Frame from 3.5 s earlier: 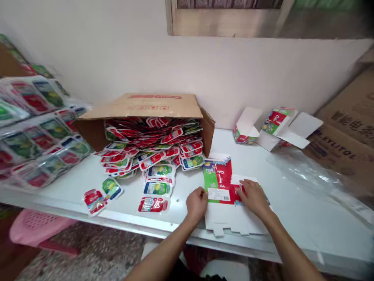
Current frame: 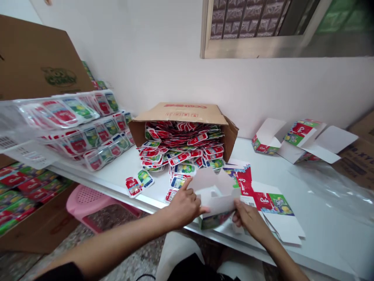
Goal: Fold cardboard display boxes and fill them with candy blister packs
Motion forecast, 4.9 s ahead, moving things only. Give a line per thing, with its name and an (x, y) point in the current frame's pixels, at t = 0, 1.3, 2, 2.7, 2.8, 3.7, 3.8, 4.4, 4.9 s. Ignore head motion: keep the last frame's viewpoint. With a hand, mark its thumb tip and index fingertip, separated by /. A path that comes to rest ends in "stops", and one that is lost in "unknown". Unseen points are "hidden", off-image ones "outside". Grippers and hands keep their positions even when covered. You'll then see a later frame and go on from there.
left hand: (209, 210)/(200, 210) (216, 222)/(219, 210) (209, 209)/(204, 189) (221, 230)/(213, 198) (221, 230)/(214, 198) (216, 226)/(203, 199) (217, 226)/(203, 199) (218, 228)/(198, 196) (219, 231)/(202, 193)
right hand: (235, 201)/(234, 215) (221, 187)/(226, 182) (225, 194)/(226, 186) (233, 175)/(227, 176) (224, 175)/(220, 173) (215, 197)/(210, 183) (214, 198)/(210, 183) (218, 195)/(212, 184) (224, 185)/(219, 180)

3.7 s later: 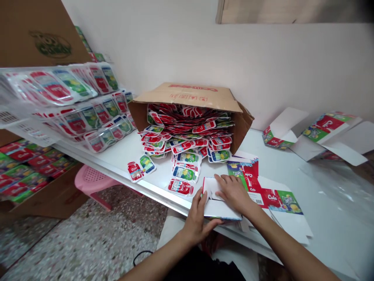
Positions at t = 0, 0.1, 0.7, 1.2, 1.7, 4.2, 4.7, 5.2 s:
red and green display box: (221, 199) (222, 199) (223, 200) (226, 201) (235, 188) (352, 133) stops
red and green display box: (263, 198) (263, 198) (263, 198) (263, 198) (263, 198) (263, 198) (263, 198) (257, 188)
clear plastic bag: (342, 186) (342, 186) (342, 186) (342, 186) (342, 186) (315, 171) (244, 121) (251, 139)
left hand: (219, 221)/(207, 193) (219, 222)/(207, 193) (220, 223)/(201, 189) (222, 229)/(206, 187) (201, 210)/(215, 206) unknown
right hand: (219, 191)/(215, 176) (218, 191)/(215, 175) (223, 190)/(217, 177) (232, 182)/(226, 174) (250, 218)/(236, 210) (323, 177)/(319, 178) (245, 126)/(250, 125) (258, 162)/(258, 161)

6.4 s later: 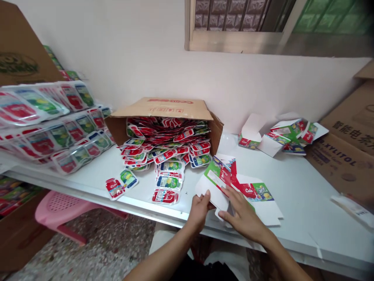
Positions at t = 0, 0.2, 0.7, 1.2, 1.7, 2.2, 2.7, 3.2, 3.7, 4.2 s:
red and green display box: (221, 191) (220, 191) (233, 200) (227, 198) (230, 186) (206, 197) (207, 194) (210, 192) (208, 195) (207, 195)
left hand: (213, 190)/(216, 189) (213, 191)/(216, 187) (208, 209)/(212, 183) (205, 209)/(218, 209) (203, 202)/(212, 197) (192, 217)/(194, 204) (198, 205)/(200, 191) (204, 214)/(210, 200) (205, 214)/(210, 200) (185, 190)/(181, 183)
right hand: (221, 214)/(221, 191) (222, 206)/(221, 186) (241, 184)/(242, 191) (240, 172)/(245, 169) (240, 193)/(230, 187) (223, 208)/(223, 218) (218, 199)/(227, 212) (235, 188)/(236, 183) (213, 185)/(218, 178) (215, 186)/(218, 179)

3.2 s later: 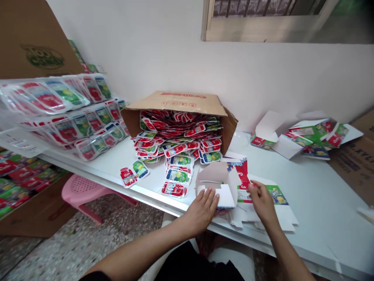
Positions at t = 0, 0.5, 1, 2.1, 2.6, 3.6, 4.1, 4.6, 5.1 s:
red and green display box: (217, 190) (214, 191) (213, 191) (216, 196) (212, 198) (212, 200) (217, 205) (312, 169) (339, 169)
left hand: (212, 211)/(219, 197) (213, 211)/(218, 198) (195, 185)/(190, 178) (201, 190)/(196, 172) (212, 211)/(192, 182) (208, 220)/(193, 192) (209, 231)/(197, 196) (218, 209)/(217, 189) (229, 209)/(224, 198)
right hand: (246, 188)/(247, 183) (222, 182)/(227, 176) (224, 184)/(228, 177) (213, 185)/(209, 176) (212, 187)/(209, 179) (210, 191)/(210, 175) (228, 190)/(223, 180) (313, 187)/(311, 179) (263, 185)/(265, 182)

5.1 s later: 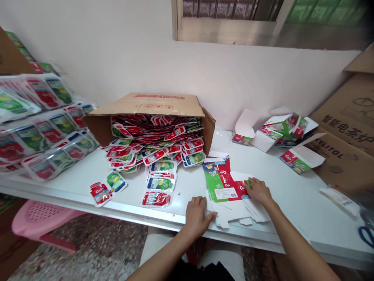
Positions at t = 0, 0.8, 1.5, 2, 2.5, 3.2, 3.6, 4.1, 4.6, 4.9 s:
red and green display box: (231, 191) (216, 201) (208, 216) (231, 244) (226, 248) (207, 193) (188, 213) (192, 208) (194, 201) (194, 200)
left hand: (214, 213)/(208, 201) (199, 183)/(204, 184) (201, 193)/(204, 192) (196, 196)/(197, 162) (198, 261)/(199, 244) (192, 231)/(187, 215) (186, 224)/(180, 213) (193, 221)/(195, 208) (191, 224)/(197, 209) (191, 224)/(198, 211)
right hand: (245, 182)/(247, 179) (221, 208)/(217, 185) (215, 195)/(210, 190) (229, 199)/(233, 208) (232, 190)/(224, 182) (222, 192)/(215, 187) unknown

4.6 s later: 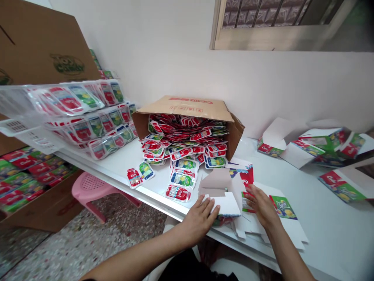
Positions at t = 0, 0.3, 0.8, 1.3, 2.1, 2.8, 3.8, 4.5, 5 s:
red and green display box: (221, 197) (220, 197) (221, 198) (218, 199) (217, 202) (217, 204) (217, 204) (216, 203) (214, 201)
left hand: (213, 220)/(220, 208) (213, 221)/(221, 210) (212, 220)/(213, 209) (210, 191)/(206, 178) (200, 186)/(195, 175) (214, 215)/(197, 188) (213, 221)/(198, 195) (210, 217)/(198, 193) (207, 217)/(195, 194)
right hand: (251, 188)/(247, 186) (227, 189)/(231, 185) (230, 194)/(232, 185) (230, 195)/(233, 185) (221, 192)/(219, 181) (217, 195)/(215, 181) (219, 194)/(219, 179) (218, 193)/(222, 179) (226, 183)/(223, 180)

